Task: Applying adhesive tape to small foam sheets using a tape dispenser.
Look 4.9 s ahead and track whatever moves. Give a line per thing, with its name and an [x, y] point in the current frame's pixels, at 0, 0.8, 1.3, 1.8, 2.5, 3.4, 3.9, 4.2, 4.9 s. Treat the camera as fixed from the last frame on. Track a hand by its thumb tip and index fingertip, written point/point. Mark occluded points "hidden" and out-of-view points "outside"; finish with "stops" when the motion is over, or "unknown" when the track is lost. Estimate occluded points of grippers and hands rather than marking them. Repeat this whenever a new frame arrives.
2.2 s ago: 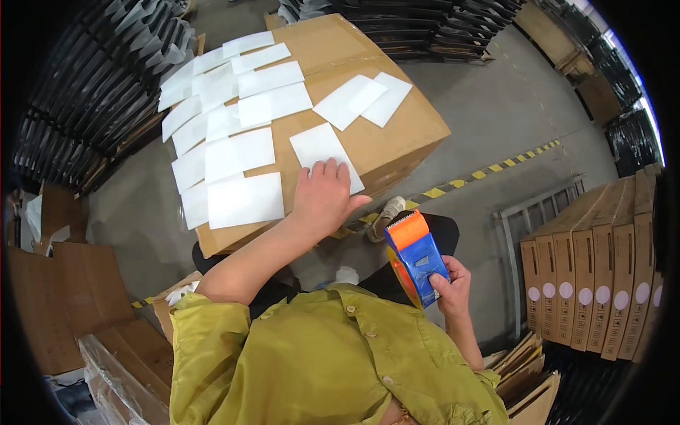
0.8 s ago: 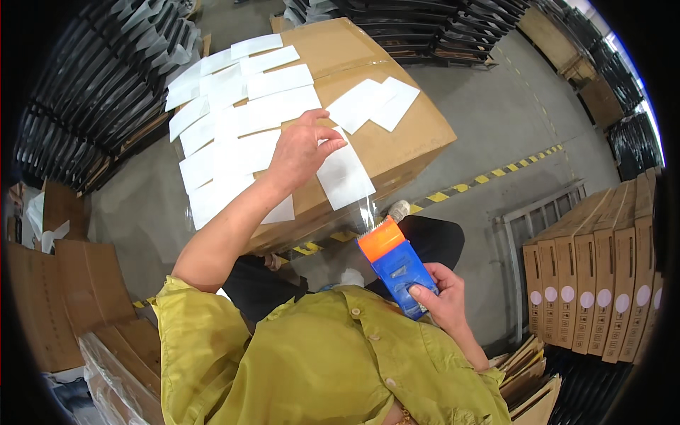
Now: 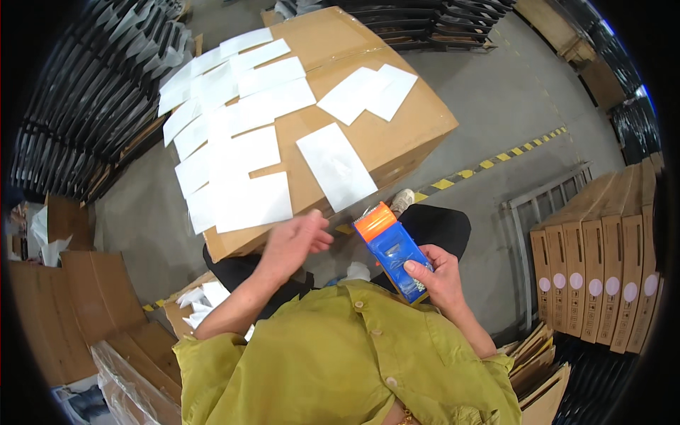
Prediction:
blue and orange tape dispenser: [393, 252] [403, 264] [411, 257] [407, 255] [418, 259] [420, 267] [416, 266] [422, 268] [397, 237]
white foam sheet: [336, 167] [340, 146] [303, 142] [283, 134] stops
white foam sheet: [351, 95] [351, 95] [351, 95] [351, 95] [377, 76] [361, 158] stops
left hand: [315, 207]/[322, 219] [367, 194]/[368, 196] [281, 176]/[265, 138] [263, 154]/[249, 140] [349, 108]/[345, 101] [402, 222]/[401, 229] [391, 216]/[395, 225] [359, 155]/[357, 159] [346, 121]/[343, 94]
right hand: [406, 265]/[406, 259] [421, 280]/[419, 268] [430, 251]/[424, 257] [422, 254]/[418, 259] [431, 262]/[428, 265] [437, 292]/[438, 265] [432, 295]/[434, 265] [434, 293]/[437, 270] [409, 248]/[408, 245]

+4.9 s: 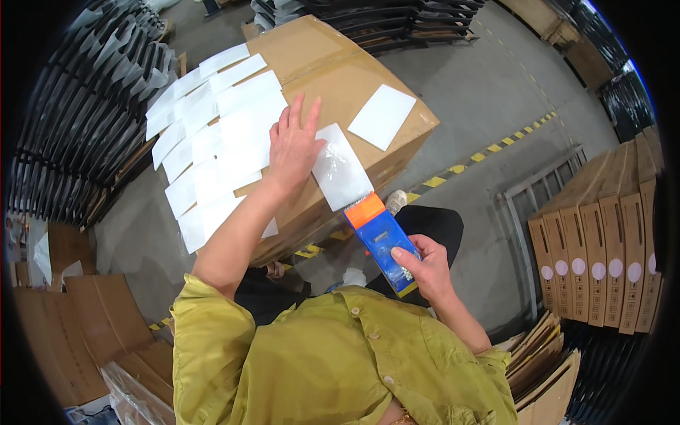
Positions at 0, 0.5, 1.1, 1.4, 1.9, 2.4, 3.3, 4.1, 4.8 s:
blue and orange tape dispenser: [382, 242] [384, 258] [396, 278] [402, 267] [391, 257] [390, 257] [413, 257] [425, 247] [417, 262]
white foam sheet: [341, 167] [333, 184] [440, 255] [325, 228] [277, 192] [276, 195] [268, 190] stops
white foam sheet: [381, 117] [381, 117] [381, 117] [381, 117] [381, 117] [381, 117] [385, 120] [359, 126] [349, 138]
left hand: [323, 132]/[315, 105] [331, 199]/[351, 210] [384, 268]/[387, 258] [267, 243]/[289, 216] [274, 216]/[261, 192] [281, 217]/[262, 195] [382, 156]/[369, 137] [380, 171]/[383, 143] [394, 213]/[395, 227]
right hand: [394, 252]/[396, 249] [397, 271]/[398, 262] [408, 257]/[400, 259] [415, 251]/[410, 257] [403, 253]/[402, 256] [403, 253]/[403, 257] [425, 261]/[423, 262] [439, 269]/[440, 249] [433, 292]/[435, 258]

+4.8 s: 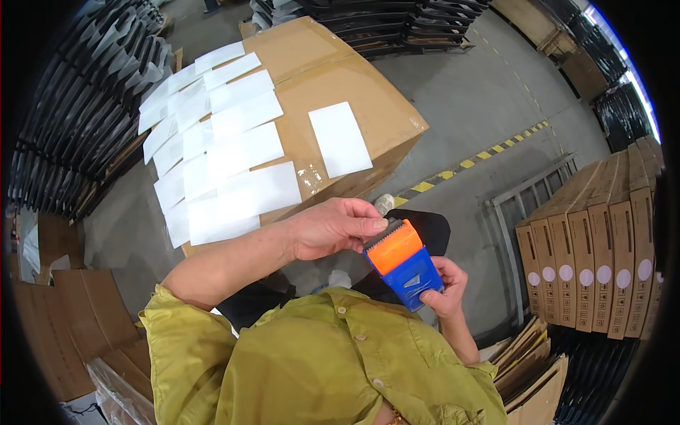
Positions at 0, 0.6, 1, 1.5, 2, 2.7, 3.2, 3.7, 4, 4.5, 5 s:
blue and orange tape dispenser: [404, 265] [381, 253] [378, 238] [376, 217] [376, 218] [394, 241] [391, 257] [394, 276] [388, 250] [397, 236] [395, 242]
white foam sheet: [340, 139] [340, 139] [340, 139] [340, 139] [340, 139] [360, 146] [331, 124] [473, 279] [281, 24] [257, 40] [259, 46]
left hand: [382, 215]/[382, 229] [357, 206]/[353, 203] [347, 162]/[343, 163] [343, 120]/[338, 116] [321, 110]/[318, 108] [370, 168]/[373, 169] [352, 151]/[354, 155] [412, 247]/[421, 232] [262, 48]/[257, 30] [248, 52]/[241, 44] [246, 50]/[245, 47]
right hand: [419, 295]/[421, 261] [396, 283]/[400, 258] [392, 266]/[394, 248] [388, 228]/[388, 224] [387, 223]/[387, 224] [403, 265]/[407, 248] [405, 277]/[405, 263] [414, 248]/[411, 244] [401, 249]/[400, 255] [412, 236]/[409, 242] [408, 243]/[406, 248]

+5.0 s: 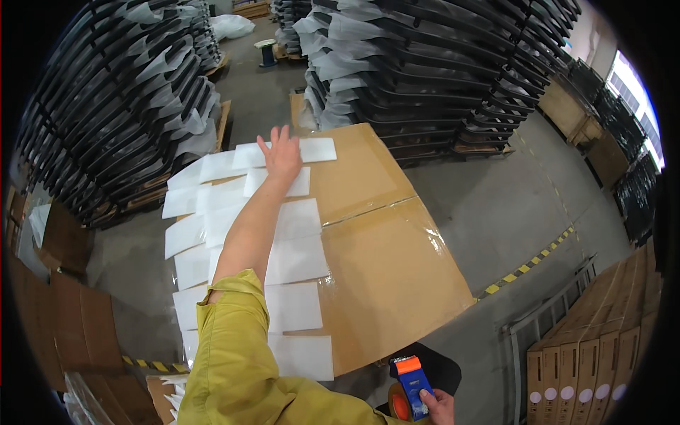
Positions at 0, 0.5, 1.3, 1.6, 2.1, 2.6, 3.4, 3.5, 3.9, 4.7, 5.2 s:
blue and orange tape dispenser: [411, 389] [386, 391] [363, 402] [371, 399] [357, 402] [354, 401] [382, 406] [387, 406] [404, 408] [419, 415] outside
bunch of white foam sheets: hidden hidden outside outside outside outside [224, 267] [282, 233] [358, 215] [366, 227] [366, 227]
white foam sheet: hidden hidden hidden hidden hidden hidden [103, 260] [164, 205] [321, 160] [356, 329] [371, 365]
left hand: [295, 149]/[295, 144] [115, 342]/[102, 334] outside outside outside outside [157, 291]/[155, 264] [222, 249]/[219, 225] [336, 187]/[327, 190] [348, 330]/[336, 340] [387, 416]/[381, 412]
right hand: [424, 393]/[420, 393] [398, 389]/[398, 391] [367, 401]/[375, 403] [376, 397]/[382, 397] [363, 401]/[367, 401] [361, 401]/[364, 400] [388, 408]/[390, 406] [393, 409]/[396, 407] [412, 412]/[411, 413] outside/[432, 414] outside

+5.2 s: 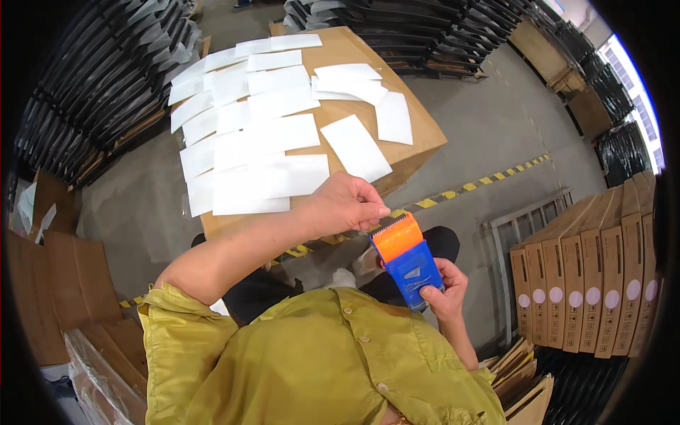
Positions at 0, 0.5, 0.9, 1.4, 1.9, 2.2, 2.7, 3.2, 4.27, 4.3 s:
blue and orange tape dispenser: [408, 261] [414, 248] [400, 213] [403, 230] [411, 253] [413, 264] [403, 256] [403, 253] [421, 253] [422, 251]
white foam sheet: [356, 149] [356, 149] [356, 149] [356, 149] [374, 162] [410, 168] [351, 45] [310, 58] stops
left hand: [388, 213]/[381, 218] [359, 145]/[351, 146] [350, 133]/[344, 131] [347, 198]/[355, 224] [379, 177]/[378, 178] [401, 205]/[398, 196] [313, 59]/[316, 40] [304, 69]/[293, 63] [332, 138]/[359, 136] [328, 152]/[355, 152]
right hand: [420, 287]/[423, 262] [425, 267]/[428, 250] [414, 218]/[414, 217] [418, 234]/[413, 233] [424, 276]/[425, 260] [433, 268]/[425, 268] [414, 254]/[412, 262] [414, 252]/[411, 260] [433, 260]/[430, 259] [436, 260]/[433, 257]

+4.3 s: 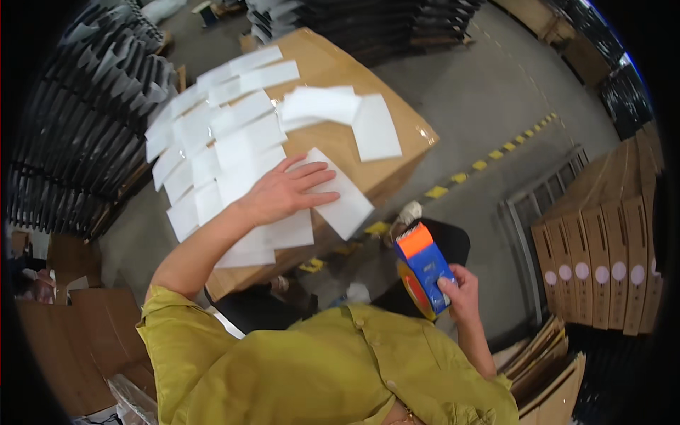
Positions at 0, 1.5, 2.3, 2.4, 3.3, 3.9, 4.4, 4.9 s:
blue and orange tape dispenser: [425, 270] [408, 283] [387, 248] [387, 254] [405, 297] [403, 296] [399, 291] [388, 243]
white foam sheet: [335, 193] [327, 206] [327, 206] [327, 206] [319, 207] [311, 213] [317, 210] [454, 351]
left hand: [304, 189]/[332, 184] [338, 204]/[338, 211] [306, 183]/[298, 175] [321, 245]/[329, 257] [331, 201]/[337, 195] [315, 207]/[327, 201] [324, 207]/[337, 197] [418, 308]/[442, 306]
right hand: [440, 280]/[438, 274] [425, 306]/[425, 282] [400, 254]/[401, 248] [402, 261]/[402, 254] [421, 324]/[422, 299] [420, 320]/[420, 297] [415, 309]/[416, 294] [413, 267]/[408, 273]

